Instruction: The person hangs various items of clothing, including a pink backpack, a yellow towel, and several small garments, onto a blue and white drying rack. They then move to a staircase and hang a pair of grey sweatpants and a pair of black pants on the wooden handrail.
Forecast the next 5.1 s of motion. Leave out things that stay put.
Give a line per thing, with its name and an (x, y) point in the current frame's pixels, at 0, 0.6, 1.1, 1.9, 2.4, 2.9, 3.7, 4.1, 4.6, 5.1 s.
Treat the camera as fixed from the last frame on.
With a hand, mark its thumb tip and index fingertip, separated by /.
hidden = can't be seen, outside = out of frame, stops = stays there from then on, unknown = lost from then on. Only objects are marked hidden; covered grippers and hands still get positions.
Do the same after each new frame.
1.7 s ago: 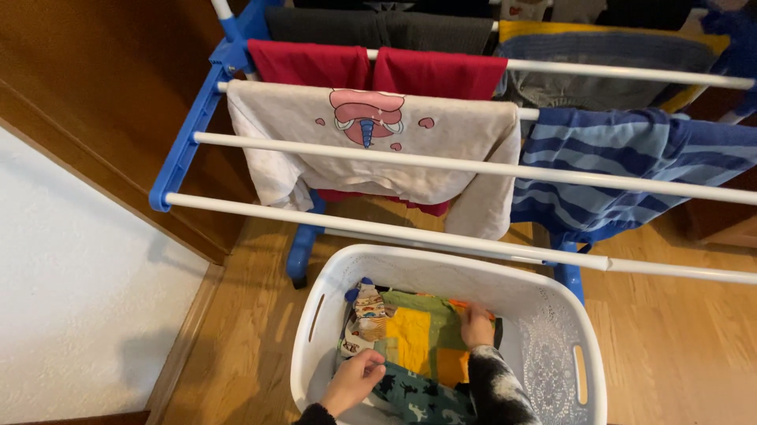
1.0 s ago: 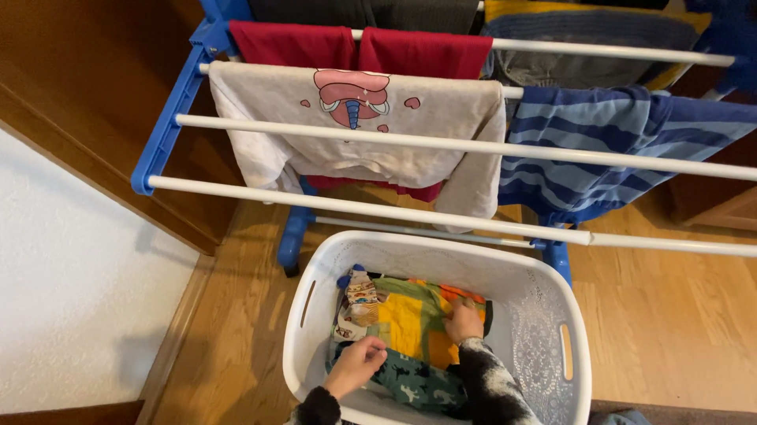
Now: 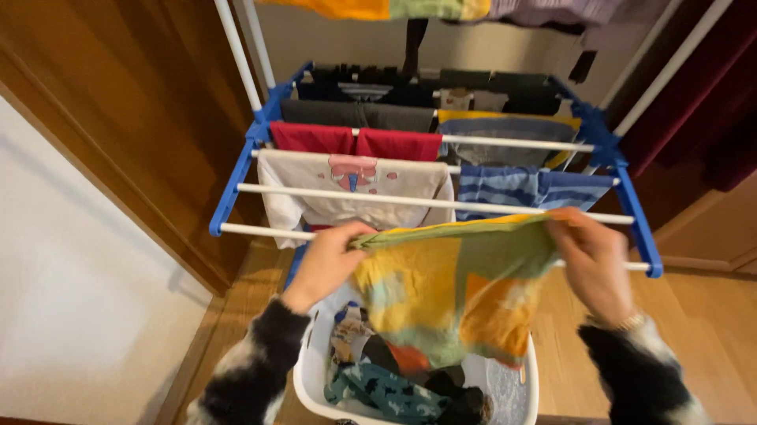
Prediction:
yellow, green and orange cloth: (452, 287) (469, 308) (517, 256) (569, 166) (544, 214) (534, 226) (507, 228) stops
dark olive garment: (384, 354) (384, 354) (384, 354) (384, 354) (384, 354) (384, 354) (384, 354) (401, 310) (327, 229) hidden
left hand: (370, 252)/(380, 240) (396, 258)/(399, 262) (424, 196)/(428, 179) (498, 92)/(490, 83) (513, 166)/(512, 159) (499, 182)/(498, 174) (383, 354)/(382, 356) (372, 373)/(372, 371) (396, 353)/(408, 337) (394, 336)/(400, 314)
right hand: (553, 222)/(541, 222) (566, 274)/(556, 287) (632, 204)/(633, 223) (695, 124)/(698, 118) (622, 177)/(626, 172) (592, 194)/(618, 179) (447, 351)/(449, 337) (446, 354)/(454, 349) (409, 349)/(384, 328) (527, 325)/(540, 292)

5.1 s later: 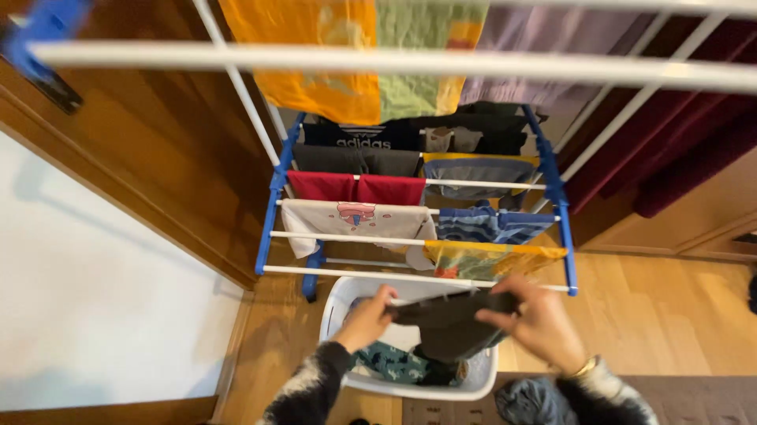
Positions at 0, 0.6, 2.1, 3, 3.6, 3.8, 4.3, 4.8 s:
dark olive garment: (452, 322) (499, 305) (466, 120) (431, 181) (428, 191) (433, 175) (389, 170) (389, 170)
left hand: (391, 315)/(396, 300) (364, 278)/(365, 247) (373, 186)/(378, 176) (374, 197)/(365, 201) (391, 226)/(388, 221) (382, 219)/(384, 211) (340, 258)/(357, 260) (364, 377)/(367, 383)
right hand: (479, 319)/(492, 298) (566, 288)/(559, 282) (542, 182)/(549, 172) (495, 195)/(499, 185) (457, 230)/(463, 211) (473, 227)/(478, 216) (489, 269)/(481, 272) (453, 387)/(445, 383)

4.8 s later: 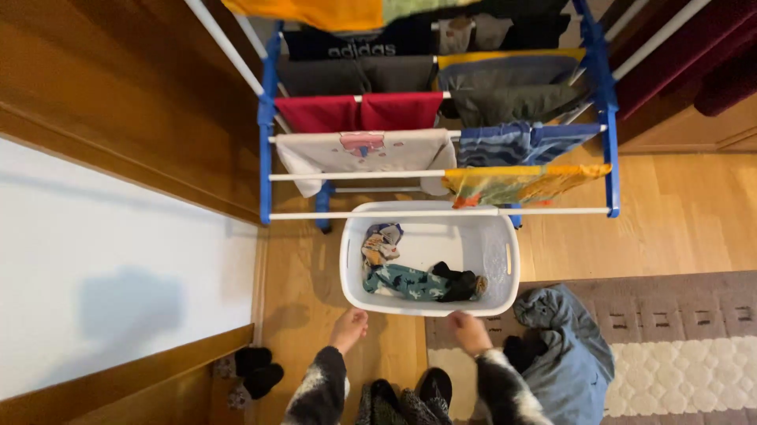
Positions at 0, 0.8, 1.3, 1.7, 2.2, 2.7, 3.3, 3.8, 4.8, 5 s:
black sock: (457, 282) (431, 278) (329, 258) (270, 281) (348, 182) (373, 186) (345, 198) stops
orange striped sock: (375, 249) (375, 249) (375, 249) (375, 249) (375, 249) (375, 249) (375, 249) (357, 255) (298, 292) (286, 244)
left hand: (366, 313)/(368, 318) (379, 310)/(379, 312) (392, 291)/(400, 292) (367, 227)/(371, 228) (374, 177)/(359, 159) (365, 174)/(354, 167) (363, 164)/(361, 153) (337, 275)/(340, 273) (324, 271)/(333, 253) (342, 240)/(342, 207)
right hand: (456, 325)/(448, 319) (457, 313)/(450, 310) (411, 280)/(413, 283) (409, 297)/(413, 283) (407, 203)/(408, 190) (409, 198)/(407, 200) (400, 255)/(404, 263) (369, 276)/(365, 267) (357, 294)/(355, 279) (382, 289)/(380, 268)

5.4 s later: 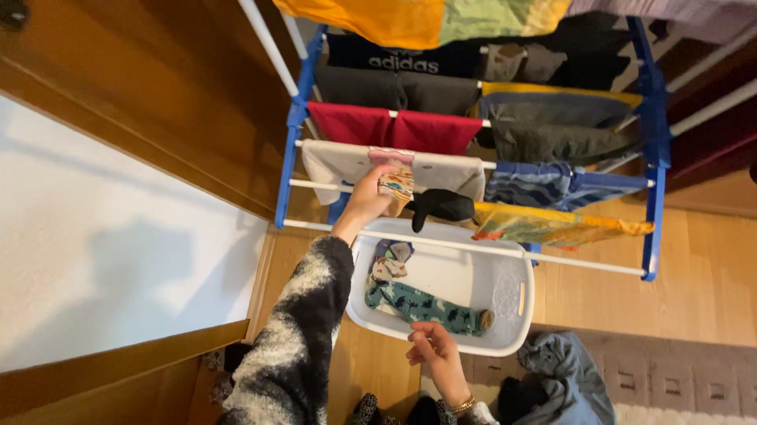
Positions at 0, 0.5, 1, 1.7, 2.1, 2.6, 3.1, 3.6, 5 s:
orange striped sock: (396, 189) (381, 189) stops
orange striped sock: (486, 319) (486, 319) (486, 319) (468, 281) (455, 274) (507, 342) (482, 342) (429, 237) (380, 167)
left hand: (384, 197)/(396, 171) (362, 203)/(358, 176) (419, 383)/(422, 380) (417, 366)/(419, 365) (407, 325)/(413, 318) (414, 288)/(411, 293) (414, 286)/(401, 279) (410, 237)/(410, 212) (404, 377)/(395, 368)
right hand: (418, 334)/(411, 329) (417, 355)/(412, 353) (451, 328)/(449, 327) (457, 316)/(465, 318) (454, 297)/(454, 289) (457, 330)/(458, 334) (441, 332)/(450, 322) (421, 296)/(425, 266) (391, 280)/(390, 279)

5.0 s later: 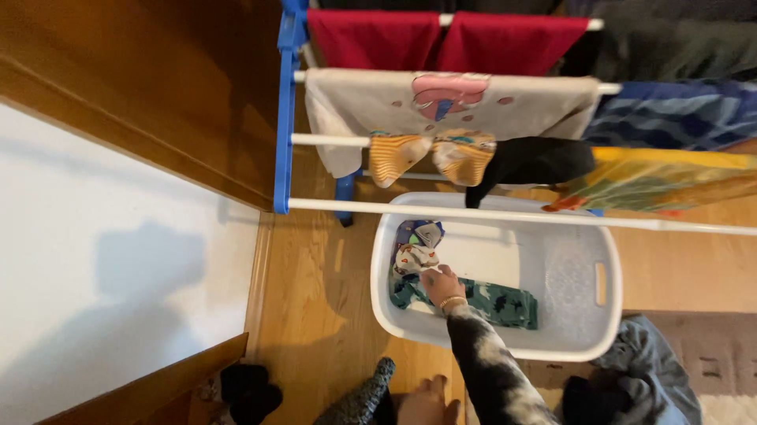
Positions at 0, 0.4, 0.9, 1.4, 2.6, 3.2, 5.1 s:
cream cartoon sock: (414, 259) (428, 252) (399, 261) (387, 377) (392, 297) (382, 185) (395, 143)
left hand: (462, 402)/(448, 389) (442, 376)/(426, 370) (420, 356)/(408, 331) (397, 347)/(394, 325) (389, 326)/(377, 301) (392, 224)/(385, 228) unknown
right hand: (424, 277)/(422, 275) (433, 267)/(437, 259) (425, 256)/(424, 248) (438, 296)/(433, 269) (426, 266)/(438, 207) (401, 167)/(397, 136) (443, 278)/(425, 254)

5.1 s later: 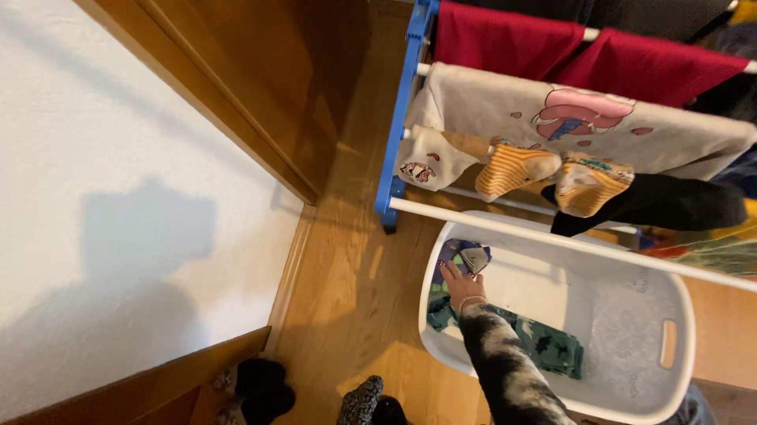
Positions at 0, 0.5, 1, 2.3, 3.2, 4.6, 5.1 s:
purple sock with green toe: (454, 260) (447, 255) (460, 289) outside (694, 384) hidden hidden
right hand: (459, 292)/(442, 266) (457, 289)/(449, 274) (470, 288)/(470, 281) outside (745, 403)/(727, 361) (409, 316)/(409, 309) (392, 293)/(393, 281)

